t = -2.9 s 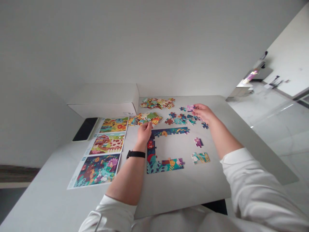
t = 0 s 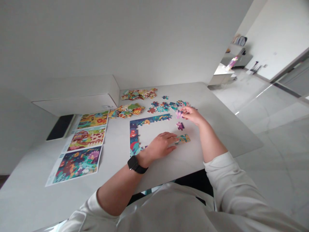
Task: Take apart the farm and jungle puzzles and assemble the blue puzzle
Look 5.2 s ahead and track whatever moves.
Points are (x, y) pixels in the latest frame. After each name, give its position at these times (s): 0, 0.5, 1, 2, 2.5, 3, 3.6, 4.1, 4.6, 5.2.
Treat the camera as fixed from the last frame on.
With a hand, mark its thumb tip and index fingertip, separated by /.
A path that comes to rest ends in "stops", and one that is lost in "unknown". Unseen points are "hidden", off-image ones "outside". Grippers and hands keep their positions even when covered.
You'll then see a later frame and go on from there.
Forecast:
pink flower puzzle piece: (179, 115) (178, 120) stops
blue corner puzzle piece: hidden hidden hidden hidden hidden hidden (172, 104) (172, 103) (174, 111) (170, 115)
left hand: (175, 147)/(180, 141) (186, 142)/(185, 131) (187, 137)/(184, 128) (184, 136)/(182, 129) (185, 134)/(182, 128) (188, 134)/(182, 143) (183, 128)/(177, 137) (182, 123)/(178, 134) (169, 114)/(169, 121) (169, 114)/(168, 121)
right hand: (180, 116)/(180, 112) (180, 119)/(177, 117) (179, 120)/(176, 118) (179, 121)/(176, 119) (180, 116)/(178, 113) (183, 108)/(181, 108) (174, 107)/(170, 103) (170, 102)/(173, 102) (176, 110)/(178, 113) (172, 114)/(174, 116)

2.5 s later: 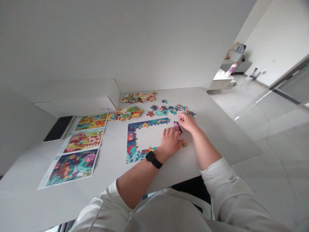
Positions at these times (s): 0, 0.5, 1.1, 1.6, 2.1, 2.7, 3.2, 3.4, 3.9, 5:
blue corner puzzle piece: hidden hidden (171, 108) (170, 107) (172, 116) (168, 119) (168, 118) (167, 118) (169, 119) (172, 119)
left hand: (183, 139)/(180, 133) (186, 139)/(180, 148) (181, 133)/(175, 142) (180, 128)/(175, 139) (167, 119)/(167, 126) (167, 118)/(166, 125) (167, 119)/(166, 125) (165, 119)/(165, 124) (167, 120)/(167, 124) (181, 137)/(183, 136)
right hand: (178, 120)/(177, 117) (182, 113)/(179, 112) (173, 111)/(170, 107) (169, 107)/(172, 106) (174, 114)/(176, 117) (170, 118)/(172, 120) (171, 118)/(171, 115) (172, 122)/(168, 113) (175, 122)/(170, 118) (177, 121)/(173, 120)

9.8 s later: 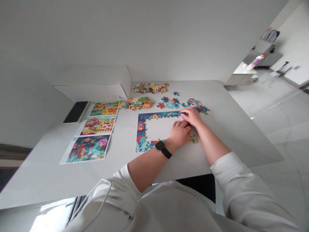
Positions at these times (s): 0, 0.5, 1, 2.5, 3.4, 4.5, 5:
left hand: (191, 132)/(190, 130) (190, 132)/(190, 131) (190, 132)/(191, 131) (184, 144)/(183, 137) (184, 136)/(179, 138) (181, 133)/(181, 131) (179, 129)/(179, 129)
right hand: (182, 114)/(179, 113) (182, 114)/(178, 112) (182, 114)/(179, 112) (191, 112)/(184, 110) (177, 114)/(176, 119) unknown

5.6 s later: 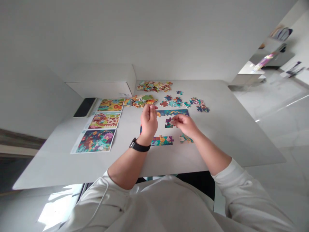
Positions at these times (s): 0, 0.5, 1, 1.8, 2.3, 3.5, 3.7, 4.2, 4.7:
purple and teal puzzle piece: (169, 123) (171, 121) (176, 129) (175, 137) stops
left hand: (152, 104)/(157, 109) (170, 115)/(168, 118) (175, 125)/(172, 129) (169, 136)/(171, 135) (172, 139)/(172, 135) (174, 141)/(172, 136) (174, 141)/(172, 136) (174, 141)/(173, 136) (174, 138)/(172, 135)
right hand: (169, 121)/(171, 121) (172, 120)/(173, 120) (175, 128)/(176, 126) (177, 136)/(178, 134) (178, 136)/(178, 135) (181, 136)/(182, 133) stops

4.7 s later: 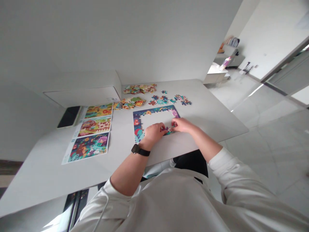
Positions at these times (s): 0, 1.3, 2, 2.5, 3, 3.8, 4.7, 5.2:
green and teal puzzle piece: hidden (176, 99) (176, 100) (176, 98) (166, 109) (158, 117) (173, 111) (179, 122)
left hand: (166, 131)/(164, 129) (160, 118)/(156, 128) (161, 119)/(157, 129) (161, 119)/(158, 129) (160, 116)/(158, 117) (156, 113)/(153, 119) (162, 117)/(160, 122) (169, 134)/(171, 130)
right hand: (171, 131)/(172, 126) (178, 101)/(177, 99) (177, 102)/(177, 101) (178, 99)/(177, 99) (168, 105)/(168, 103) (160, 115)/(164, 121) (173, 108)/(174, 108) (177, 121)/(179, 117)

